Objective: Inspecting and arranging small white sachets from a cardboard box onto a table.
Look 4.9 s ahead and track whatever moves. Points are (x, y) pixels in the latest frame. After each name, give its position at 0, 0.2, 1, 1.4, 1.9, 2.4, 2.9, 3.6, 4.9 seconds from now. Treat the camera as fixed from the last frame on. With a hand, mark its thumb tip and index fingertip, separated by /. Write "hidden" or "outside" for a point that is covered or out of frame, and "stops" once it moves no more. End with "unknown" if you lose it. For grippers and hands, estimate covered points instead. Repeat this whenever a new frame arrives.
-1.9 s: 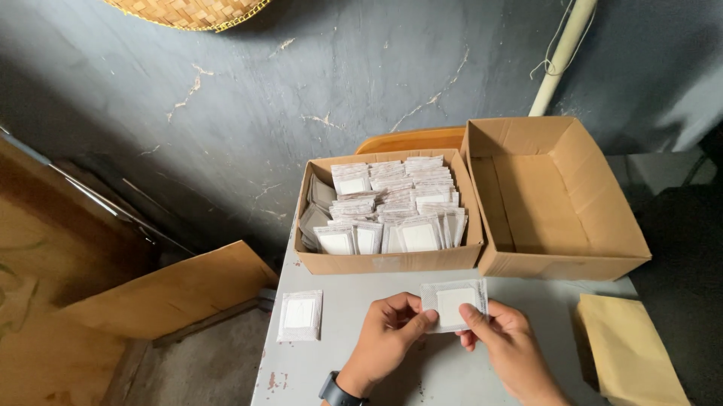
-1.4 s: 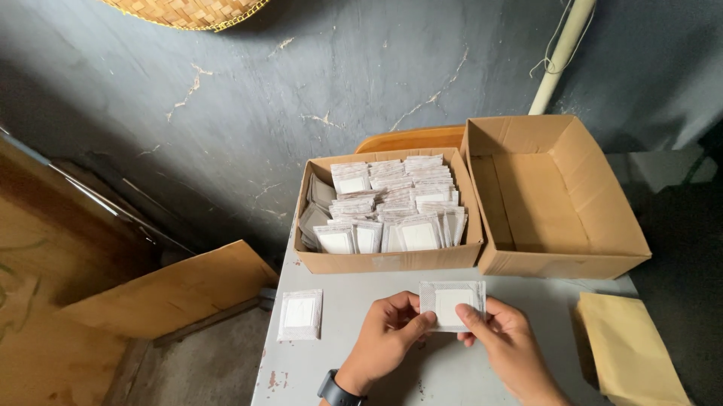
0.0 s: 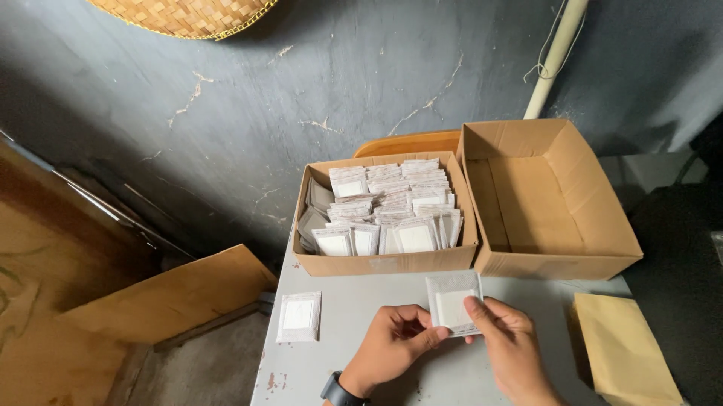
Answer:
white square sachet: (455, 303) (461, 301) (301, 313) stops
white square sachet: hidden hidden hidden hidden hidden (339, 242) (392, 272) (433, 314) (429, 305)
left hand: (445, 329)/(435, 336) (444, 329)/(432, 329) (293, 303)/(277, 293) (318, 314)/(297, 298) (316, 286)/(301, 268) (329, 235)/(334, 231) (376, 252)/(366, 259) (424, 303)/(424, 305) (441, 320)/(430, 307)
right hand: (469, 301)/(454, 306) (473, 299)/(459, 306) (437, 331)/(430, 322) (435, 332)/(432, 323) (432, 335)/(429, 325) (438, 333)/(435, 324) (441, 328)/(438, 310) (456, 313)/(448, 311) (455, 312)/(450, 314)

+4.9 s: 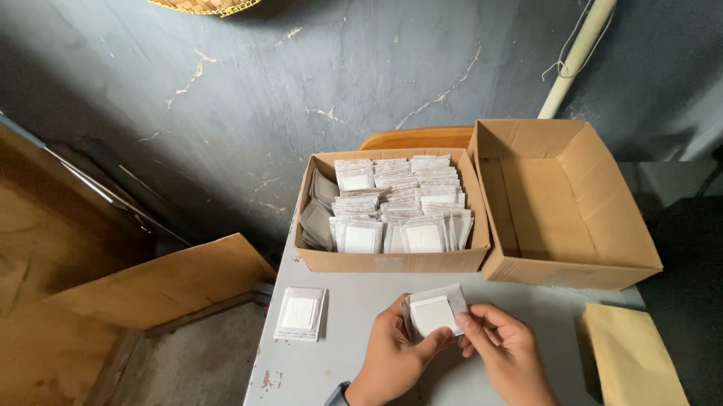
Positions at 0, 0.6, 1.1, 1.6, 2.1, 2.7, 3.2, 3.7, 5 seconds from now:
white square sachet: (436, 312) (444, 307) (455, 295) (451, 312) (459, 324) (450, 326) (442, 325) (432, 330) (347, 322)
left hand: (449, 330)/(438, 315) (447, 329)/(438, 323) (430, 310)/(437, 318) (433, 313)/(432, 322) (442, 324)/(439, 332) (434, 318)/(438, 320) (426, 308)/(429, 316) (422, 300)/(423, 319) (387, 349)/(381, 321)
right hand: (462, 320)/(456, 322) (474, 316)/(471, 316) (483, 308)/(477, 306) (483, 306)/(468, 313) (489, 304)/(475, 309) (474, 312)/(463, 320) (455, 324)/(448, 333) (453, 333)/(449, 337) (442, 341)/(440, 328)

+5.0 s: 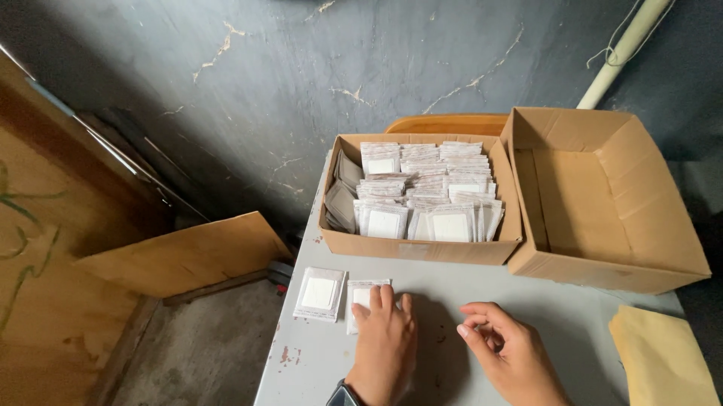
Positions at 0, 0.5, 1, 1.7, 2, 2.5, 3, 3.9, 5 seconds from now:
white square sachet: hidden hidden hidden hidden hidden hidden hidden (402, 219) (476, 311)
left hand: (406, 336)/(402, 307) (404, 319)/(401, 306) (406, 322)/(399, 312) (404, 326)/(398, 307) (405, 329)/(399, 308) (387, 299)/(398, 278) (395, 220)/(399, 206) (386, 203)/(393, 205) (476, 305)/(475, 303)
right hand: (466, 332)/(464, 319) (468, 332)/(465, 320) (465, 335)/(462, 325) (465, 336)/(460, 326) (464, 337)/(460, 327) (465, 336)/(463, 326) (470, 334)/(469, 327) (473, 333)/(472, 328) (513, 310)/(504, 300)

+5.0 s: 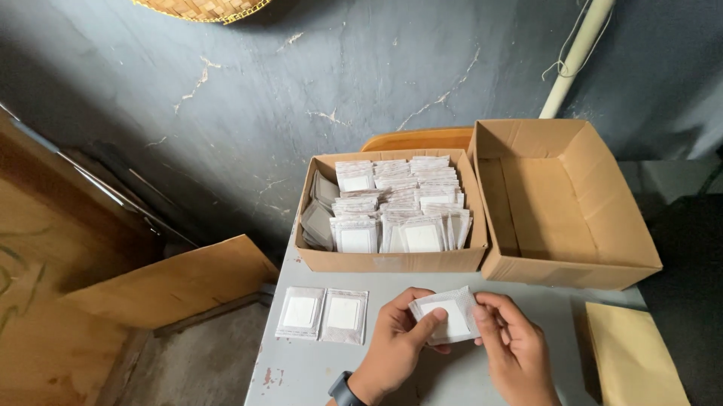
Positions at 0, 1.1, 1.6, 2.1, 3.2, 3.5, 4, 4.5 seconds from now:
white square sachet: (445, 317) (463, 329) (446, 310) (459, 321) (460, 318) (465, 330) (465, 338) (446, 342)
left hand: (443, 310)/(442, 309) (458, 327)/(455, 325) (459, 332)/(447, 303) (470, 349)/(461, 319) (458, 325)/(455, 320) (463, 336)/(458, 336) (462, 330)/(461, 330) (446, 315)/(448, 318)
right hand: (479, 313)/(472, 304) (482, 308)/(476, 306) (475, 308)/(468, 314) (478, 308)/(472, 316) (481, 308)/(477, 322) (481, 308)/(478, 312) (478, 307)/(474, 315) (459, 322)/(461, 334)

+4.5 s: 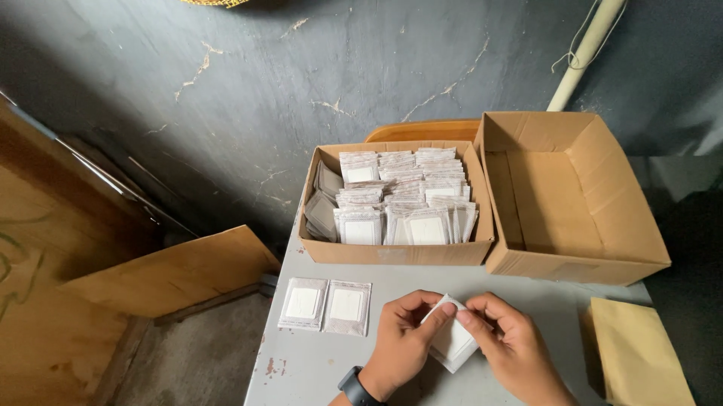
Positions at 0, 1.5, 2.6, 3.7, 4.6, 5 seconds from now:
white square sachet: (451, 334) (424, 310) (419, 308) (413, 300) stops
left hand: (451, 306)/(453, 310) (411, 280)/(415, 288) (404, 279)/(407, 285) (393, 274)/(395, 281) stops
right hand: (464, 314)/(465, 326) (450, 334)/(457, 349) (441, 336)/(438, 342) (460, 344)/(458, 353) (441, 342)/(449, 351) (440, 340)/(442, 350)

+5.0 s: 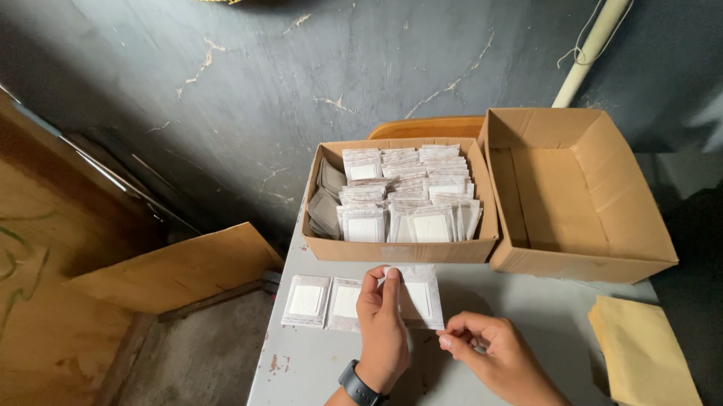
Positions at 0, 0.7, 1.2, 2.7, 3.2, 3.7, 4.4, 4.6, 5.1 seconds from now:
white square sachet: (413, 298) (416, 300) (439, 313) (433, 326) (416, 307) (423, 312) stops
left hand: (391, 271)/(392, 281) (393, 273)/(396, 280) (444, 296)/(444, 297) (454, 302)/(452, 311) (409, 273)/(417, 282) (410, 275)/(417, 291) (396, 274)/(405, 286) (402, 276)/(412, 294) (403, 277)/(413, 291)
right hand: (443, 338)/(445, 348) (451, 334)/(449, 343) (458, 321)/(458, 333) (452, 330)/(464, 344) (449, 332)/(455, 346) (440, 339)/(442, 354) (432, 352)/(438, 366) (431, 352)/(432, 359) (433, 350)/(433, 360)

